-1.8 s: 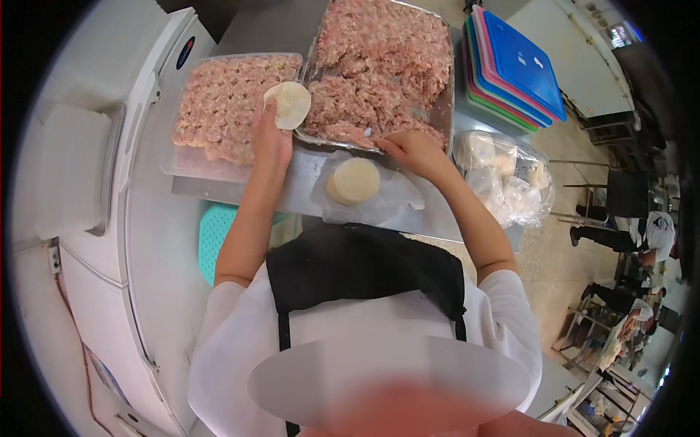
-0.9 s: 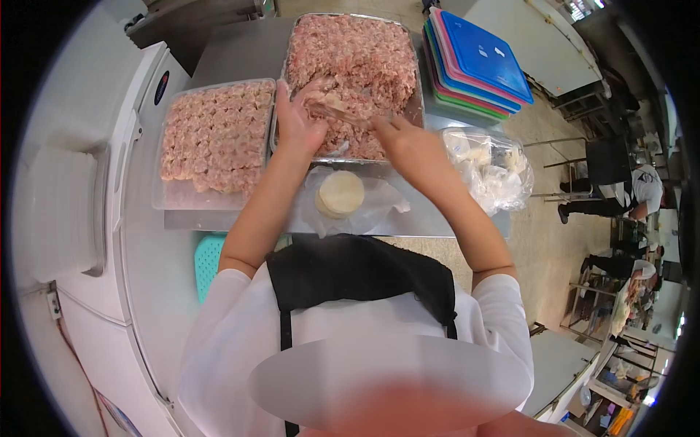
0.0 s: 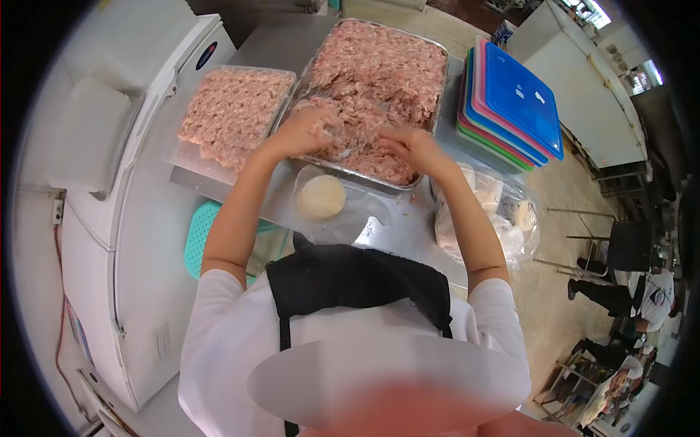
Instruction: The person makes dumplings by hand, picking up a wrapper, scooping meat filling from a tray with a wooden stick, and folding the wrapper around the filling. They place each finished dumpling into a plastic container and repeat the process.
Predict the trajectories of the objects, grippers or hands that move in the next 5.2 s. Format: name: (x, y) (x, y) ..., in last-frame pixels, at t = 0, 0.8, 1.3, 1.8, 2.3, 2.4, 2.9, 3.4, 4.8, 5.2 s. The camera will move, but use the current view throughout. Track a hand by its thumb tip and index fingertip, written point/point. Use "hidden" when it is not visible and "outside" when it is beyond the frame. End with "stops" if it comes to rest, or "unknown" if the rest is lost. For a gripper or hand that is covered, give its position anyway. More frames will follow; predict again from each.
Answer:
wooden filling stick: (369, 131) (364, 131) (258, 150) (311, 145) (334, 138) (368, 138) (368, 161) (378, 138) (342, 123) (363, 117)
round dumpling wrapper: (324, 126) (310, 131) (236, 137) (183, 146) (198, 149) stops
round dumpling wrapper: hidden hidden hidden hidden hidden hidden (326, 196) (323, 194) (311, 106) (320, 97)
left hand: (336, 145)/(338, 126) (318, 148)/(321, 122) (245, 151)/(242, 127) (182, 156)/(182, 135) (200, 155)/(197, 127) (195, 157)/(192, 132) (324, 207)/(328, 194) (319, 187)/(320, 185) (283, 78)/(325, 86) (303, 83)/(325, 78)
right hand: (381, 147)/(375, 129) (379, 151)/(381, 135) (276, 167)/(283, 150) (319, 180)/(321, 172) (348, 158)/(359, 164) (385, 150)/(400, 160) (394, 161)/(398, 164) (394, 150)/(399, 152) (361, 153)/(364, 142) (382, 133)/(385, 129)

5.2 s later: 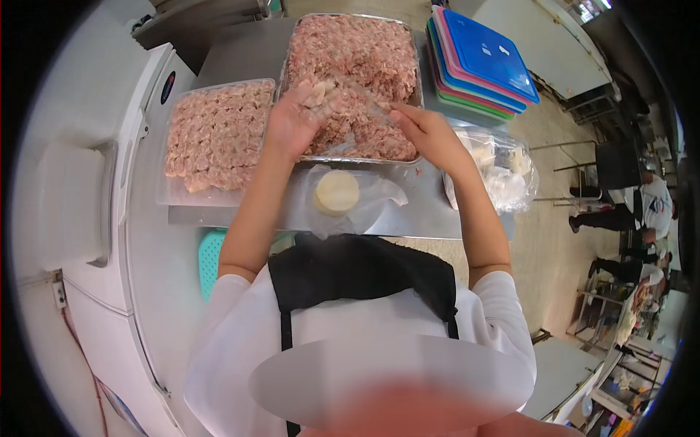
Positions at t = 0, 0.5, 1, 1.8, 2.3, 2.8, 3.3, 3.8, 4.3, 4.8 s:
wooden filling stick: (370, 105) (369, 132) (387, 111) (363, 117) (312, 145) (322, 156) (371, 123) (383, 134) (373, 131) (358, 145)
round dumpling wrapper: (317, 95) (332, 133) (318, 120) (303, 129) (165, 182) (179, 179) (171, 172) stops
left hand: (301, 84)/(317, 75) (347, 148)/(345, 123) (332, 129)/(318, 105) (325, 147)/(317, 127) (173, 189)/(162, 171) (184, 184)/(169, 159) (250, 250)/(254, 240) (318, 270)/(316, 268) (317, 266)/(314, 262) (319, 221)/(315, 218)
right hand: (393, 116)/(391, 112) (387, 143)/(377, 134) (404, 118)/(400, 112) (392, 136)/(389, 123) (321, 168)/(323, 158) (334, 185)/(333, 176) (390, 136)/(403, 136) (409, 129)/(412, 130) (400, 124)/(404, 124) (379, 148)/(383, 147)

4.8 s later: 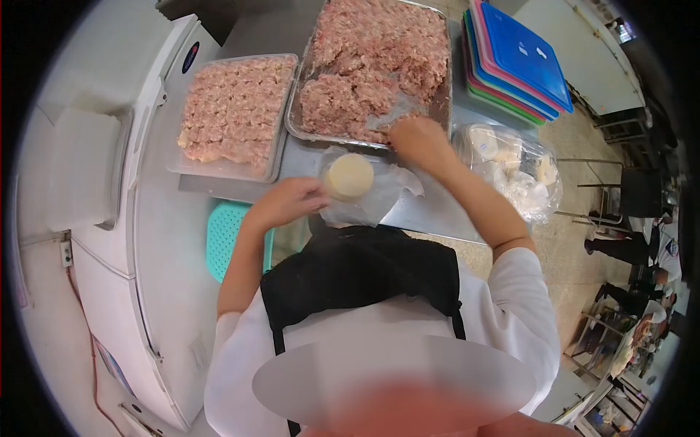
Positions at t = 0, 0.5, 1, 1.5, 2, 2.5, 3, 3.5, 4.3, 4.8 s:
wooden filling stick: (378, 130) (343, 132) (331, 126) (367, 99) (388, 96) (398, 80) (397, 93) (428, 82) (410, 94) (362, 125)
round dumpling wrapper: (350, 176) (350, 175) (339, 157) (335, 74) (337, 86) (357, 67) (357, 92) (344, 74) (359, 97) (313, 119)
left hand: (326, 204)/(323, 200) (348, 185)/(352, 178) (337, 157)/(341, 146) (301, 55)/(339, 49) (295, 68)/(335, 64) (371, 81)/(359, 44) (368, 105)/(371, 88) (339, 58)/(348, 60) (377, 110)/(370, 91) (339, 150)/(339, 114)
right hand: (400, 136)/(405, 135) (361, 140)/(367, 140) (347, 127)/(352, 136) (375, 102)/(369, 106) (416, 113)/(416, 103) (424, 92)/(418, 108) (419, 101)/(414, 93) (438, 97)/(438, 91) (445, 110)/(441, 94) (402, 146)/(399, 124)

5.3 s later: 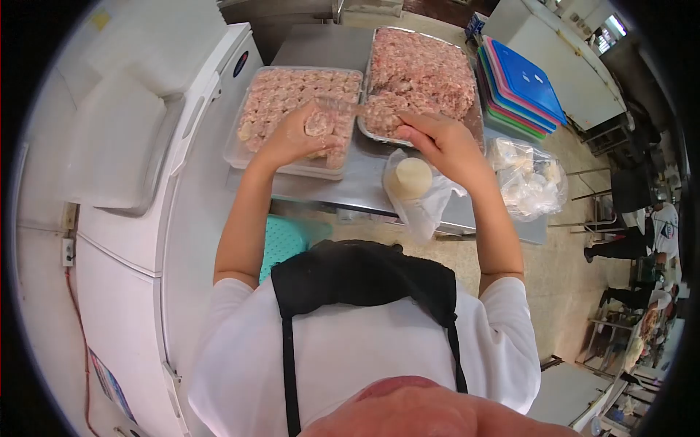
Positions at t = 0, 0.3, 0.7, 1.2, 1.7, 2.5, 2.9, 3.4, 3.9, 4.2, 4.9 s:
wooden filling stick: (369, 113) (337, 144) (413, 153) (421, 138) (423, 147) (420, 151) (420, 155) (415, 151) (409, 147) (414, 150) (409, 146)
round dumpling wrapper: (318, 123) (257, 129) (231, 145) (240, 143) (240, 144) (241, 147) (241, 146) (240, 146) (239, 143) hidden hidden
left hand: (340, 140)/(330, 119) (274, 142)/(266, 122) (235, 152)/(229, 129) (239, 154)/(233, 140) (231, 130)/(235, 123) (248, 138)/(242, 127) (247, 133)/(238, 121) (236, 144)/(231, 132) (240, 144)/(234, 131) (243, 152)/(238, 134) (267, 153)/(264, 131)
right hand: (402, 135)/(399, 119) (353, 154)/(350, 144) (417, 168)/(407, 163) (423, 165)/(413, 160) (424, 178)/(415, 173) (421, 187)/(413, 180) (420, 188)/(413, 182) unknown

